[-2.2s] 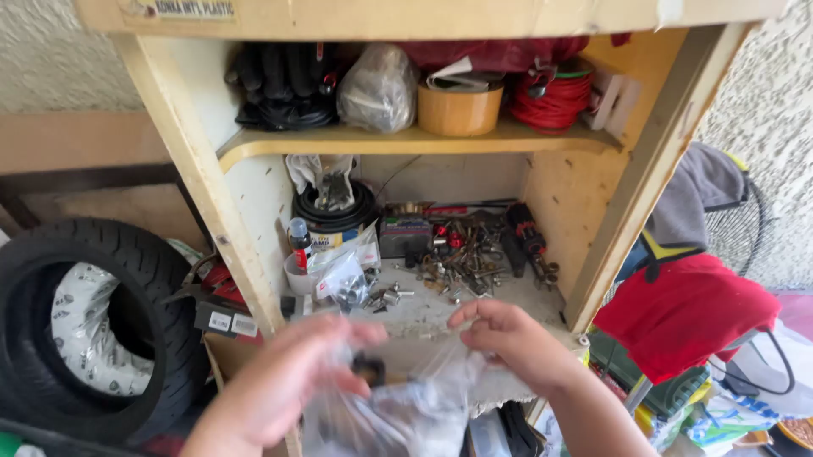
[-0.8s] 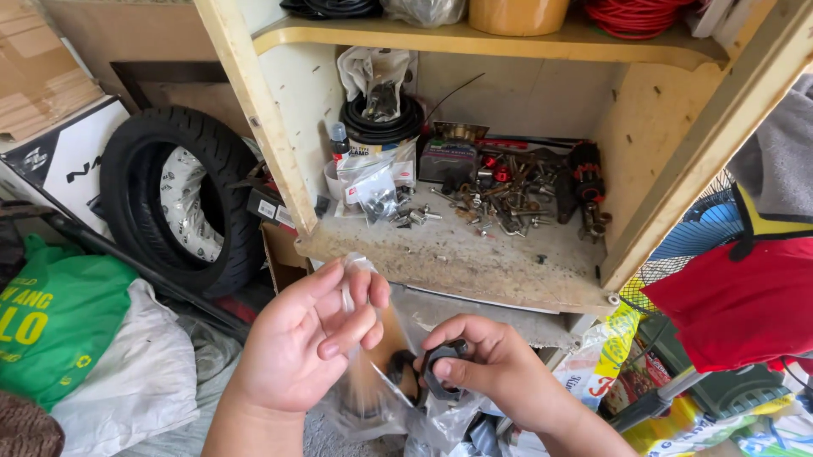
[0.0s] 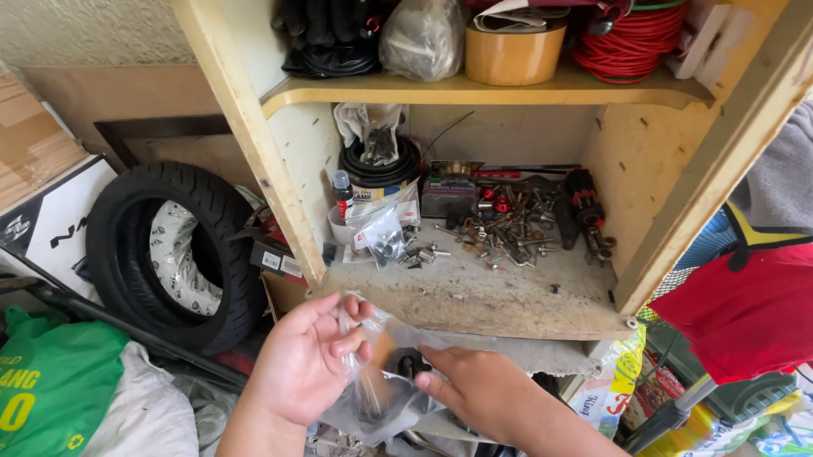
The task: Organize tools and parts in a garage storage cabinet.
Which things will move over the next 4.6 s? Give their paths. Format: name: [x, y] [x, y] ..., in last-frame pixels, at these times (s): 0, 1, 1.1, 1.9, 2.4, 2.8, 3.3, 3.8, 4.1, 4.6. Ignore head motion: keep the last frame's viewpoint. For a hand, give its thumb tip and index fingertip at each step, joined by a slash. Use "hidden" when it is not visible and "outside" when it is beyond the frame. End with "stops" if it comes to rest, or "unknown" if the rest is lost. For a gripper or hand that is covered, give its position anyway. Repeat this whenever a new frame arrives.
clear plastic carrier bag of parts: [387, 387] [332, 380] [338, 380] [332, 374] [326, 344] [334, 358] stops
small zip bags of screws: [384, 228] [384, 228] [384, 228] [396, 221] [344, 249] [321, 254] [311, 259] [306, 260] [312, 252] [324, 249]
pile of loose metal bolts: [506, 228] [506, 228] [506, 228] [506, 228] [506, 228] [506, 228] [506, 228] [506, 214] [492, 216] [492, 216]
thin white stick: hidden hidden hidden hidden hidden hidden [422, 234] [422, 234] [427, 242] [433, 248]
left hand: [329, 298]/[347, 313] [349, 322]/[360, 322] [337, 323]/[352, 319] [318, 312]/[327, 300] [359, 248]/[352, 247] [313, 268]/[325, 270] [302, 266]/[312, 262] [298, 267]/[308, 264] [304, 260]/[315, 257] [317, 257]/[329, 259]
right hand: [422, 382]/[426, 349] [409, 270]/[400, 261] [422, 260]/[418, 252] [397, 211]/[391, 200] [352, 240]/[336, 235] [379, 240]/[378, 232] [440, 246]/[427, 223] [471, 246]/[464, 236] [441, 242]/[425, 237] [436, 253]/[437, 244]

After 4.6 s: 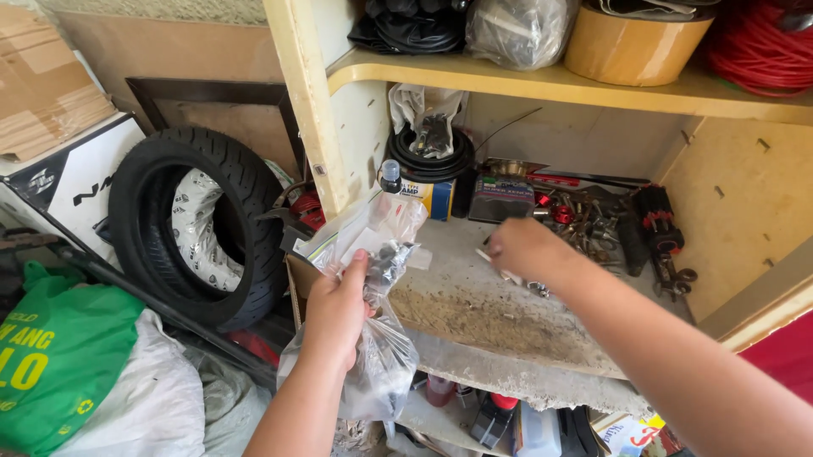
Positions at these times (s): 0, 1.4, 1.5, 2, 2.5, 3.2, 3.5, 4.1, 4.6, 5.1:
clear plastic carrier bag of parts: [372, 371] [360, 382] [358, 389] [362, 390] [341, 383] [350, 392] [354, 378] [388, 381] [405, 379] [415, 385]
small zip bags of screws: [368, 244] [325, 256] [325, 259] [329, 259] [316, 262] [328, 263] [330, 263] [375, 271] [399, 269] [410, 268]
pile of loose metal bolts: [578, 228] [578, 228] [578, 228] [578, 228] [578, 228] [578, 228] [578, 228] [600, 233] [609, 234] [601, 249]
thin white stick: [489, 259] [432, 222] [435, 224] [435, 224] hidden hidden hidden hidden hidden hidden
small flat white packet: [417, 258] [417, 258] [417, 258] [417, 258] [441, 223] [443, 231] stops
left hand: [362, 254]/[372, 256] [309, 264]/[324, 261] [309, 267]/[327, 265] [314, 270]/[332, 268] [297, 269]/[317, 267] [308, 269]/[328, 267] [310, 273]/[330, 271] [353, 285]/[372, 293] [378, 280]/[394, 287] [386, 279]/[400, 287]
right hand: [487, 262]/[487, 252] [451, 230]/[441, 227] [465, 261]/[457, 244] [431, 266]/[439, 254] [454, 224]/[459, 212] [417, 261]/[402, 247] [379, 256]/[372, 245] [538, 281]/[525, 254] [550, 249]/[534, 224] [635, 247]/[631, 224]

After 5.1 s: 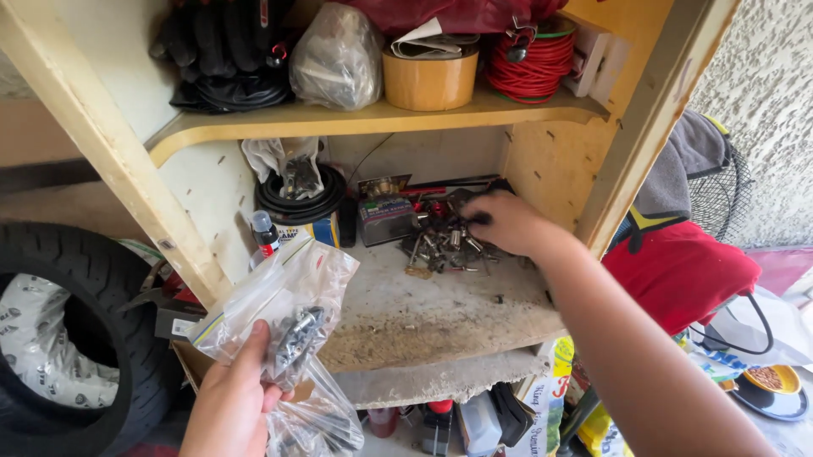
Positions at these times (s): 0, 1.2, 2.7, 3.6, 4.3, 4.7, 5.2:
clear plastic carrier bag of parts: [315, 419] [339, 424] [358, 453] outside outside outside outside
small zip bags of screws: [282, 308] [362, 345] hidden hidden hidden hidden hidden
left hand: [258, 328]/[279, 329] [354, 344]/[366, 336] [394, 378]/[420, 369] outside outside outside outside
right hand: [474, 230]/[466, 212] [379, 335]/[363, 297] [400, 413]/[398, 344] outside outside outside outside

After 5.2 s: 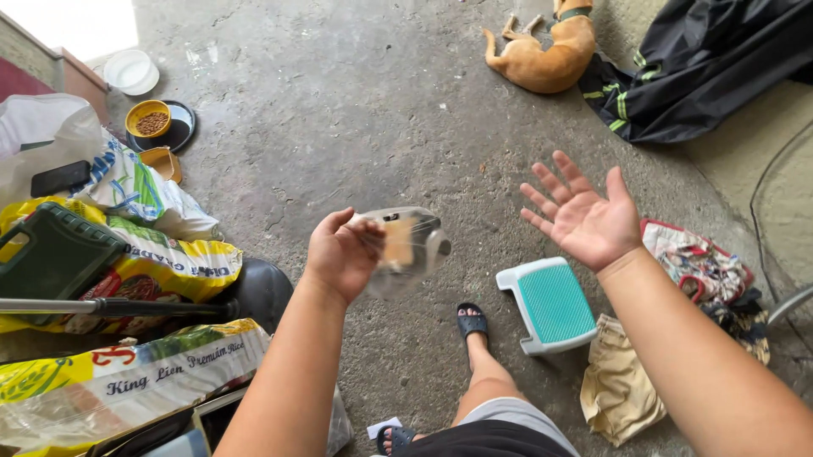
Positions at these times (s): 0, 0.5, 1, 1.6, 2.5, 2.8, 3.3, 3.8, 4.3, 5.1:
clear plastic carrier bag of parts: [404, 245] [284, 262] outside outside outside outside outside outside outside outside
left hand: [353, 211]/[359, 224] [104, 307]/[197, 227] outside outside outside outside outside outside outside outside
right hand: [617, 162]/[554, 153] [477, 98]/[393, 92] [99, 215]/outside outside outside outside outside outside outside outside

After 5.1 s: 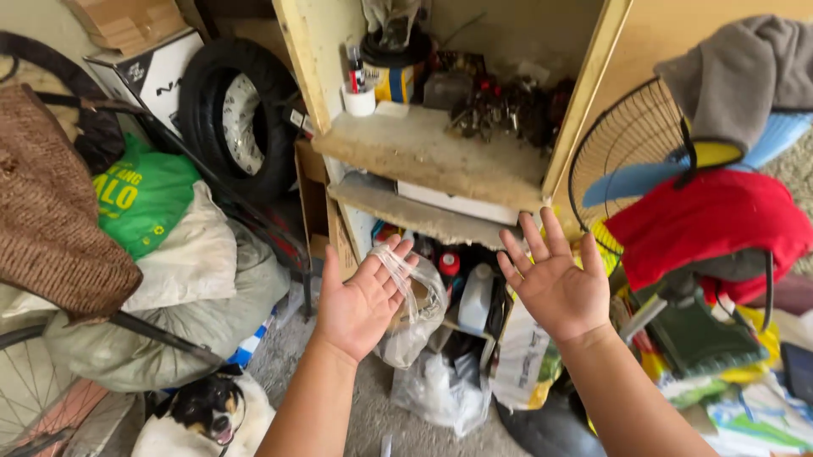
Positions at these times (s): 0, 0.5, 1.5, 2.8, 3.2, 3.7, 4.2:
clear plastic carrier bag of parts: [413, 311] [440, 239] [387, 180] [632, 204] [584, 262] [529, 306] [527, 349]
gray microfiber towel with yellow lining: [734, 86] [734, 86] [734, 86] [726, 119] [661, 210] [604, 286] [600, 319]
left hand: [329, 246]/[397, 237] [367, 154]/[433, 153] [367, 102]/[414, 118] [624, 103]/[664, 129] [628, 199]/[631, 198] [570, 266]/[585, 268] [561, 305]/[576, 314]
right hand: [590, 230]/[544, 208] [585, 149]/[543, 133] [552, 139]/[536, 121] outside [732, 216]/[696, 203] [639, 303]/[619, 286] [612, 335]/[610, 321]

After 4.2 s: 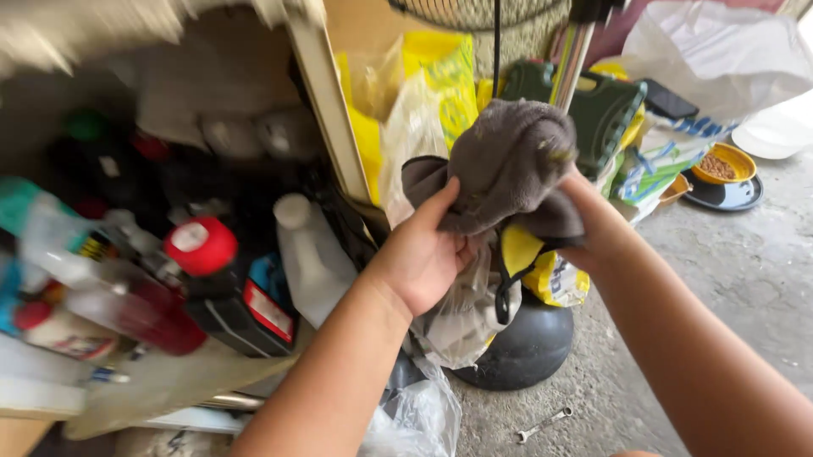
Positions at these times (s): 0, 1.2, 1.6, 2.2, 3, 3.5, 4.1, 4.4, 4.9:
clear plastic carrier bag of parts: [464, 317] [464, 405] [464, 405] [464, 405] [464, 405] hidden hidden hidden hidden
gray microfiber towel with yellow lining: [508, 171] [497, 315] [458, 329] [445, 336] [461, 355] outside outside hidden hidden
silver combination wrench: [544, 425] [544, 425] [544, 425] [527, 394] [640, 339] hidden hidden hidden hidden
left hand: [453, 186]/[482, 185] [472, 292]/[497, 281] [450, 309]/[462, 302] [447, 337]/[440, 322] [441, 334]/[457, 304] outside/[170, 381] unknown
right hand: [553, 173]/[529, 157] [516, 320]/[505, 295] [529, 318]/[517, 309] [530, 400]/[517, 389] [625, 231]/[630, 182] [395, 283]/[372, 208] unknown

